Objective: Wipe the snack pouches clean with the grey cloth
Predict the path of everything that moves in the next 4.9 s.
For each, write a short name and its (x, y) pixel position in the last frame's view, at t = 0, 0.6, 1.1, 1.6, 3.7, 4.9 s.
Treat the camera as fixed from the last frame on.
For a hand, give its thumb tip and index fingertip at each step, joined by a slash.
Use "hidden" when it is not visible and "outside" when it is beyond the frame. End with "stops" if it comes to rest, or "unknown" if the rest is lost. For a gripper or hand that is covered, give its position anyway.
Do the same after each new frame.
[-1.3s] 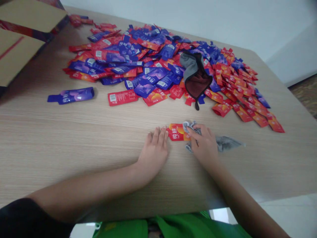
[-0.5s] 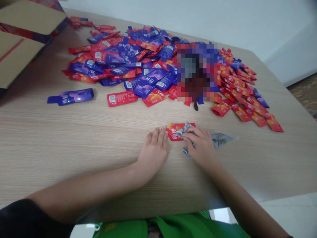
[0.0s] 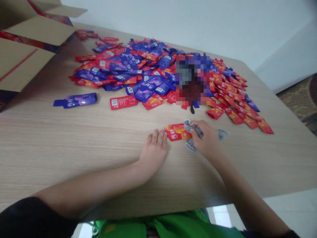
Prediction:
grey cloth: (203, 136) (214, 134) (208, 134) (194, 138) (196, 142) (196, 142)
red snack pouch: (178, 132) (179, 132) (179, 132) (179, 129) (224, 101) hidden
left hand: (161, 146)/(165, 134) (162, 145)/(166, 134) (161, 145)/(166, 134) (161, 146)/(165, 135) (142, 45)/(138, 43) (139, 44)/(137, 43)
right hand: (192, 131)/(188, 126) (195, 127)/(189, 122) (190, 132)/(183, 127) (179, 143)/(169, 138) (223, 104)/(217, 103) (140, 67)/(136, 63)

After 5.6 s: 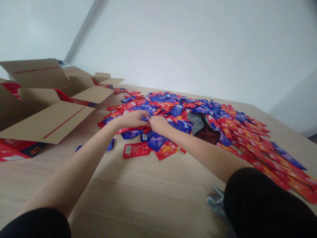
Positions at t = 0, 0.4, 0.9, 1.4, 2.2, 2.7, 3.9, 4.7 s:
grey cloth: (218, 202) (218, 202) (218, 202) (238, 201) (228, 196) (205, 188) (217, 195) (224, 200)
red snack pouch: (148, 121) (173, 152) (190, 196) (188, 195) (186, 195) (182, 197) (193, 201) (193, 202)
left hand: (147, 125)/(150, 119) (157, 156)/(162, 158) (181, 218)/(180, 191) (179, 227)/(176, 195) (173, 223)/(175, 200) (176, 226)/(177, 200) (180, 230)/(181, 208) (179, 230)/(182, 203)
right hand: (153, 123)/(151, 123) (191, 160)/(177, 155) (209, 212)/(197, 200) (228, 199)/(219, 189) (197, 188)/(192, 184) (187, 189)/(182, 175) (186, 197)/(184, 194) (204, 206)/(191, 194)

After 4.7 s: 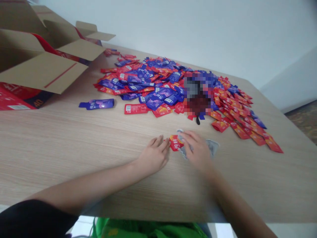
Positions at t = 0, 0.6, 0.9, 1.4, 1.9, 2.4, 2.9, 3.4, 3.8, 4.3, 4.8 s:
grey cloth: (201, 145) (215, 150) (202, 151) (206, 146) (209, 146) (194, 142) (217, 153) (191, 142) (212, 152) (194, 147) (200, 149)
left hand: (166, 157)/(170, 144) (164, 154)/(170, 144) (165, 153)/(170, 144) (165, 155)/(170, 146) (170, 159)/(174, 146) (168, 158)/(170, 149) (168, 155)/(170, 146) (169, 159)/(168, 150) (169, 159)/(167, 151) (169, 163)/(170, 148) (171, 164)/(172, 152)
right hand: (186, 143)/(178, 137) (201, 140)/(195, 134) (182, 148)/(177, 148) (191, 140)/(187, 138) (190, 138)/(187, 137) (172, 139)/(170, 138) (196, 141)/(197, 143) (170, 141)/(170, 142) (190, 143)/(190, 144) (177, 140)/(177, 142) (179, 146)/(178, 146)

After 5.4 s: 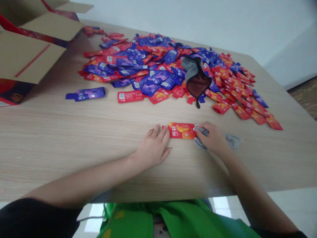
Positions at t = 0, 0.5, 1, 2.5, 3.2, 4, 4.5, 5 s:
grey cloth: (219, 139) (199, 135) (219, 141) (214, 136) (212, 134) (212, 132) (209, 135) (212, 129)
left hand: (170, 149)/(170, 133) (168, 144)/(168, 132) (165, 142)/(167, 133) (167, 141)/(168, 133) (165, 140)/(168, 132) (166, 140)/(169, 132) (165, 141)/(170, 132) (183, 131)/(191, 131)
right hand: (198, 129)/(197, 130) (176, 135)/(175, 136) (198, 130)/(197, 132) (194, 128)/(191, 128) (192, 127)/(191, 127) (195, 123)/(194, 124) (190, 128)/(187, 128) (206, 121)/(204, 119)

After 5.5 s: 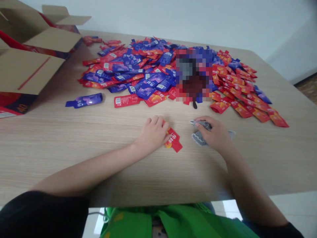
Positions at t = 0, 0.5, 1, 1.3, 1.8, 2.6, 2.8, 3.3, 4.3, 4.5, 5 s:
grey cloth: (206, 133) (206, 133) (206, 142) (201, 140) (203, 140) (207, 142) (199, 141) (203, 140) (206, 147) (217, 142) (186, 132)
red snack pouch: (170, 137) (169, 136) (169, 136) (168, 136) (169, 137) (172, 142) (171, 142) (171, 142) (175, 138) (181, 132) (181, 129)
left hand: (170, 135)/(164, 128) (170, 144)/(171, 130) (171, 145)/(173, 131) (172, 145)/(173, 131) (172, 143)/(170, 135) (171, 150)/(172, 142) (172, 150)/(172, 142) (172, 149)/(171, 141) (166, 143)/(164, 136) (168, 148)/(170, 137) (168, 150)/(168, 143)
right hand: (198, 124)/(195, 123) (200, 124)/(197, 121) (183, 137)/(180, 138) (181, 135)/(178, 134) (183, 135)/(178, 135) (186, 138)/(182, 138) (182, 136)/(177, 135) (182, 134)/(178, 133) (183, 150)/(177, 138) (193, 139)/(189, 128) (169, 133)/(163, 124)

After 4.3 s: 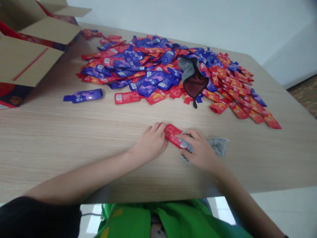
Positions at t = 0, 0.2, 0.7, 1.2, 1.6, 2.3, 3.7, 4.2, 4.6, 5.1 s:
grey cloth: (205, 145) (216, 141) (186, 130) (200, 128) (192, 132) (188, 132) (218, 139) (207, 138) (211, 135) (207, 139)
red snack pouch: (175, 136) (181, 130) (181, 127) (180, 130) (181, 130) (181, 129) (185, 134) (183, 133) (185, 134) (181, 133)
left hand: (167, 141)/(165, 134) (168, 145)/(170, 134) (168, 148)/(168, 141) (168, 148)/(170, 134) (168, 148)/(168, 135) (170, 151)/(167, 134) (172, 152)/(169, 133) (173, 153)/(170, 133) (174, 153)/(170, 133) (172, 151)/(170, 133)
right hand: (183, 148)/(177, 136) (193, 137)/(189, 126) (170, 130)/(164, 122) (198, 128)/(189, 118) (171, 134)/(170, 125) (173, 126)/(169, 120) (200, 129)/(196, 127) (189, 131)/(183, 129) (197, 127)/(192, 125) (190, 135)/(184, 133)

